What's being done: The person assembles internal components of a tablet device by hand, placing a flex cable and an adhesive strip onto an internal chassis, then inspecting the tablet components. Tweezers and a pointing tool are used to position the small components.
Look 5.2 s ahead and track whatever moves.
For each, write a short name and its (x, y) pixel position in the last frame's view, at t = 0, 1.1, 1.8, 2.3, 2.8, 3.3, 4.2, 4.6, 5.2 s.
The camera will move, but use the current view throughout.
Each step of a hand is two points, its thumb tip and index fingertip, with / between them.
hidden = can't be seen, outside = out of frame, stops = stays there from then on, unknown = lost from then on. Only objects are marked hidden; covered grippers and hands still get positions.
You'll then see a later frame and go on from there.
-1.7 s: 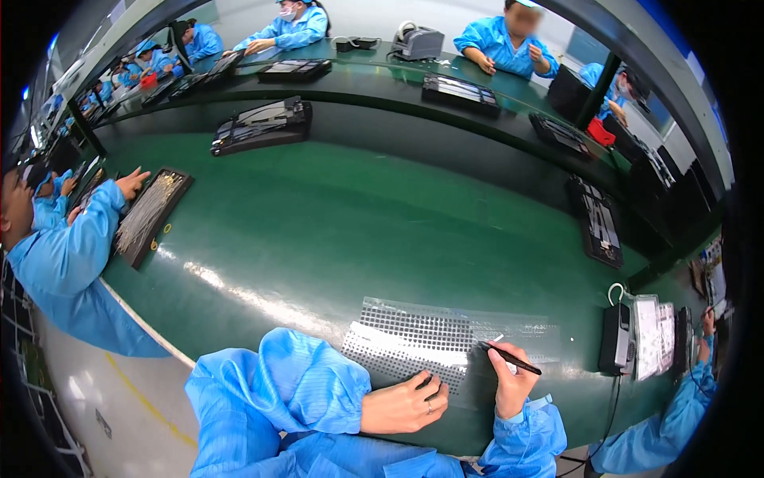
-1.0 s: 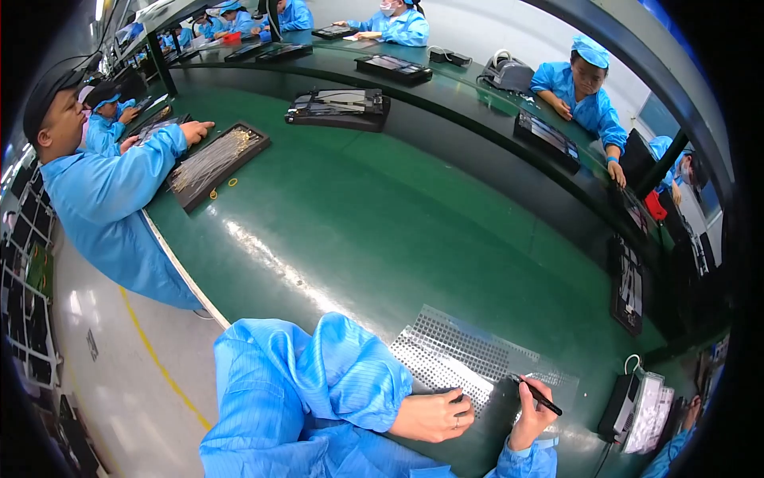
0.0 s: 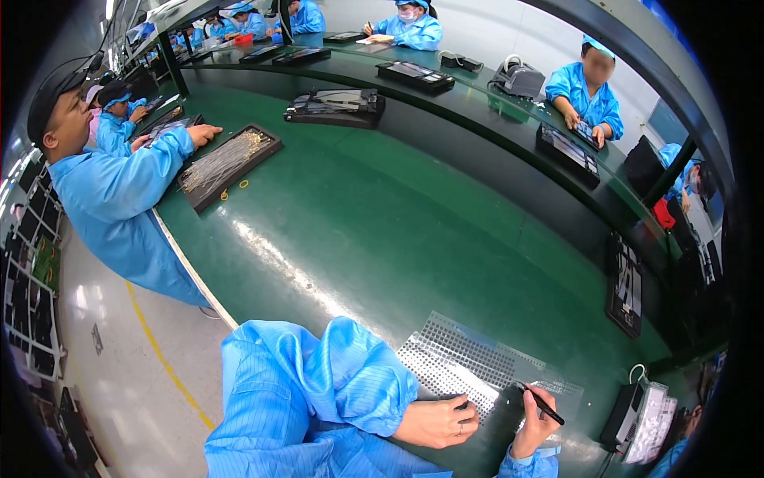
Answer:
black tweezers: (542, 405) (536, 407) (543, 396) (544, 393) (545, 389) (548, 386) (613, 288) (599, 276) (629, 424)
tablet chassis in black tray: (624, 284) (624, 284) (624, 284) (624, 284) (624, 284) (624, 284) (624, 284) (590, 241) (612, 352)
left hand: (449, 439)/(467, 426) (432, 436)/(459, 427) (463, 390)/(493, 376) (466, 392)/(498, 375) (466, 393)/(499, 375) (466, 394)/(499, 375) (527, 267)/(535, 236) (538, 261)/(542, 227) (537, 377)/(579, 346)

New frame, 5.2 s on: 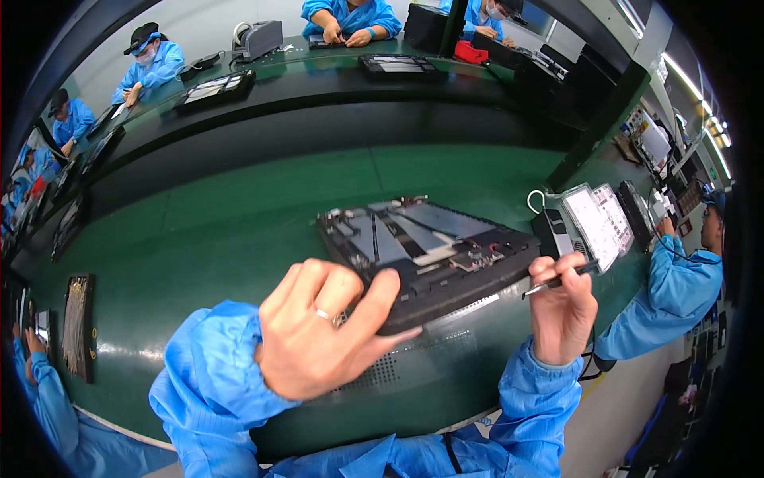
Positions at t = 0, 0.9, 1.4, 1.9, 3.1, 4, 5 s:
black tweezers: (559, 280) (496, 313) (490, 321) (487, 330) (594, 211) (448, 370) (449, 363)
tablet chassis in black tray: (424, 255) (371, 301) (358, 314) (353, 320) (452, 255) (393, 297) (392, 292)
right hand: (567, 275)/(560, 270) (463, 321)/(462, 303) (457, 329)/(457, 310) (450, 335)/(449, 316) (603, 232)/(606, 209) (418, 381)/(415, 373) (427, 372)/(423, 370)

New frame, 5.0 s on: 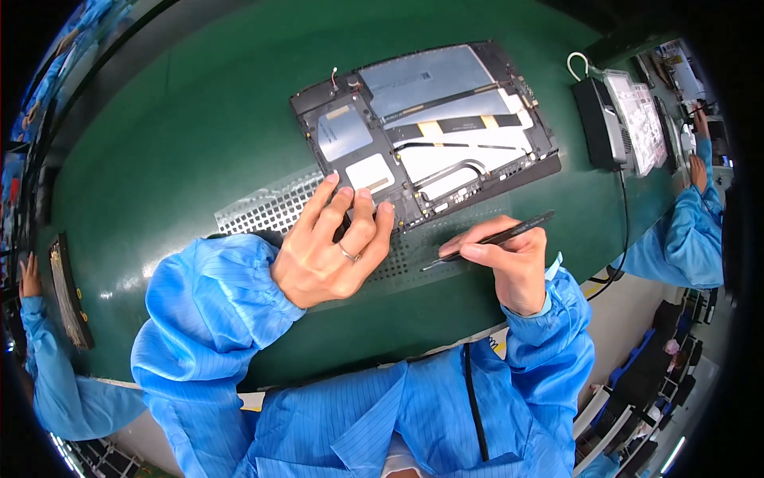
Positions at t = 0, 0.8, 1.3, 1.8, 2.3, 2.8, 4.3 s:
black tweezers: (492, 240) (588, 146) (592, 144) (591, 146) (595, 165) (608, 189) (594, 157)
tablet chassis in black tray: (424, 131) (513, 91) (521, 91) (517, 91) (521, 88) (538, 90) (532, 87)
left hand: (366, 231)/(382, 209) (380, 220)/(388, 157) (386, 217)/(397, 154) (387, 218)/(398, 154) (388, 216)/(399, 152) (386, 219)/(403, 153) (385, 223)/(402, 152)
right hand: (463, 251)/(458, 248) (568, 142)/(563, 124) (567, 140)/(566, 125) (569, 141)/(568, 124) (550, 159)/(560, 140) (563, 176)/(581, 157) (556, 156)/(554, 133)

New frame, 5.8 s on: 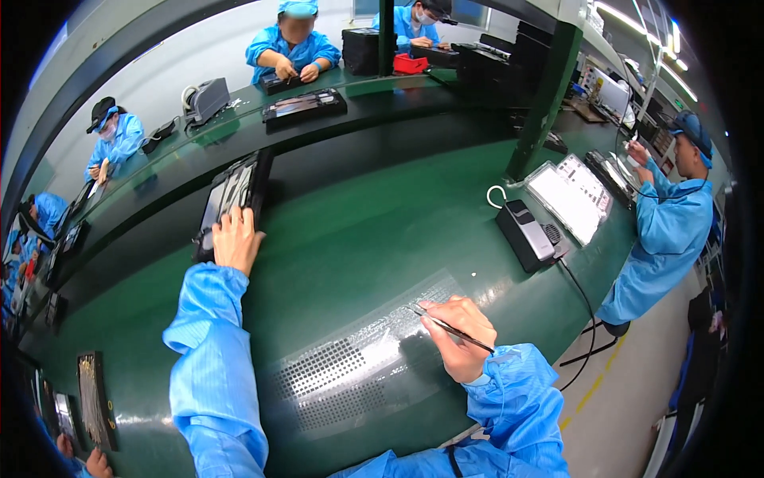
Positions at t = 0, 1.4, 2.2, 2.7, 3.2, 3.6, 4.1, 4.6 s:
black tweezers: (454, 330) (390, 341) (393, 351) stops
tablet chassis in black tray: (234, 201) (243, 252) stops
left hand: (257, 231)/(245, 220) (282, 260)/(263, 247) (281, 259)/(261, 248) unknown
right hand: (426, 321)/(430, 314) (386, 336)/(383, 331) (387, 342)/(381, 332) stops

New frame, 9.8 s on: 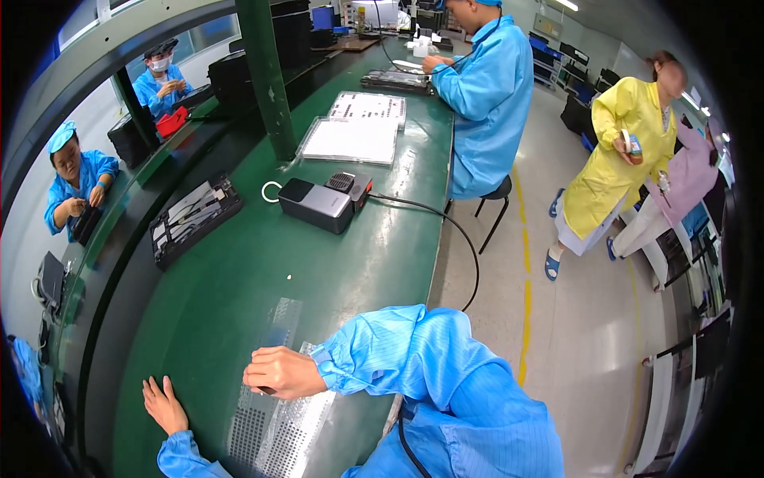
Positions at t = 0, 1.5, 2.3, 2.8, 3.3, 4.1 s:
black tweezers: (265, 390) (279, 335) (269, 337) (274, 341) (271, 331) (256, 360)
left hand: (164, 380)/(149, 379) (175, 357)/(159, 362) (173, 352)/(159, 358) (176, 354)/(160, 360) (162, 395)/(148, 384) (295, 442)/(264, 407)
right hand: (260, 388)/(253, 384) (273, 348)/(266, 343) (263, 349)/(261, 347) (267, 352)/(263, 351) (264, 348)/(256, 341) (252, 377)/(248, 372)

